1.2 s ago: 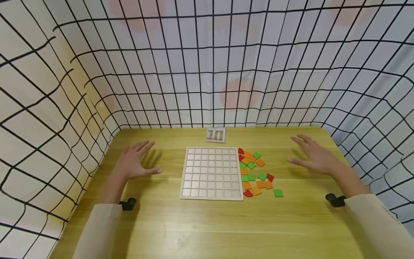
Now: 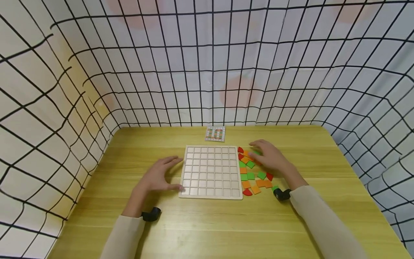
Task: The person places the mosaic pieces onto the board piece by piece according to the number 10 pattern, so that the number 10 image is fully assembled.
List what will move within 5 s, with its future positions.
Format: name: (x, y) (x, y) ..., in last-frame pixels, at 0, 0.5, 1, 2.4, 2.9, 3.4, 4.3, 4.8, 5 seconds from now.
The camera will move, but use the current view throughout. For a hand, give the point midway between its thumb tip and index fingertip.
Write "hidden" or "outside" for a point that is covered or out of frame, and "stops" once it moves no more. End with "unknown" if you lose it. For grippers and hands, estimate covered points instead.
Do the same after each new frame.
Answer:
red quarter-circle tile: (241, 150) (241, 150) (240, 148) (230, 152) (226, 155) stops
right hand: (252, 149) (244, 149) (243, 150) (233, 153) (229, 157) (227, 156) (234, 153) (249, 154) (255, 155)

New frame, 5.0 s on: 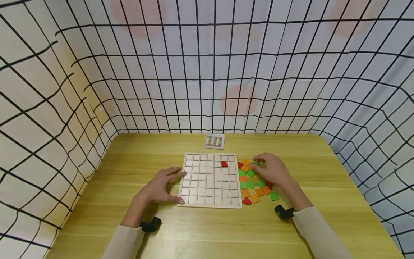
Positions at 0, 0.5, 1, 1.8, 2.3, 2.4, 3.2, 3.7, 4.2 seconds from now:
orange square tile: hidden (259, 170) (260, 169) (254, 166) (237, 163) (232, 162) (219, 163) stops
right hand: (254, 163) (262, 170) (263, 170) (257, 166) (240, 164) (236, 164) (222, 164) stops

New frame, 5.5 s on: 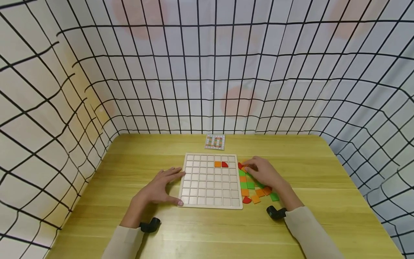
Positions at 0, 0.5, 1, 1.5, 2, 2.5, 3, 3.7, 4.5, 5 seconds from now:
red quarter-circle tile: (241, 165) (247, 165) (246, 164) (243, 162) (242, 163) (242, 163) (233, 161) (215, 164) (211, 164) (211, 164)
right hand: (246, 167) (251, 168) (248, 165) (245, 163) (245, 164) (245, 164) (237, 162) (218, 165) stops

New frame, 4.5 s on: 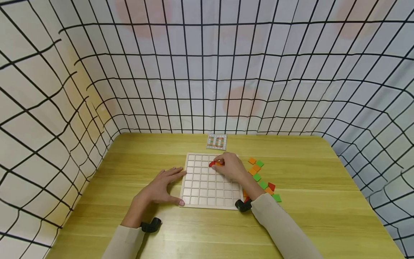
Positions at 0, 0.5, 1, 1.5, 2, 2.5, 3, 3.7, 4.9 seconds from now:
green square tile: (260, 163) (260, 163) (260, 163) (260, 163) (260, 163) (266, 165) (268, 165) (267, 164) (235, 167)
right hand: (216, 164) (217, 163) (230, 164) (251, 162) (263, 165) (270, 165) (271, 166) (271, 165) (239, 168)

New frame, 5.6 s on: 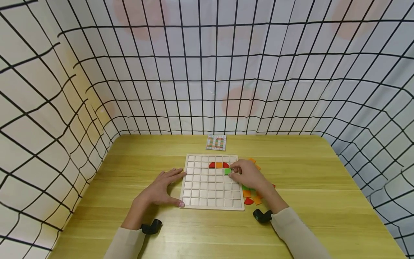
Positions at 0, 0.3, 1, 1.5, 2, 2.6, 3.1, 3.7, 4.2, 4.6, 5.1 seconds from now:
green square tile: (263, 185) (263, 185) (263, 185) (263, 185) (263, 185) (264, 179) (265, 178) (262, 173) (247, 172) (232, 171) (216, 171)
right hand: (231, 172) (231, 172) (231, 172) (246, 171) (262, 176) (267, 177) (268, 179) (266, 175) (251, 173) (235, 172) (219, 173)

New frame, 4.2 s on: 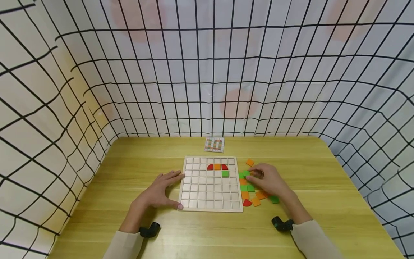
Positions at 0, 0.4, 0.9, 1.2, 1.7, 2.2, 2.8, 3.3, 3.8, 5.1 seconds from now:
green square tile: (246, 173) (231, 173) (215, 173) (212, 173) stops
right hand: (250, 175) (233, 174) (218, 174) (215, 173) (214, 173) (214, 173) (231, 175) (252, 176) (268, 180) (269, 192)

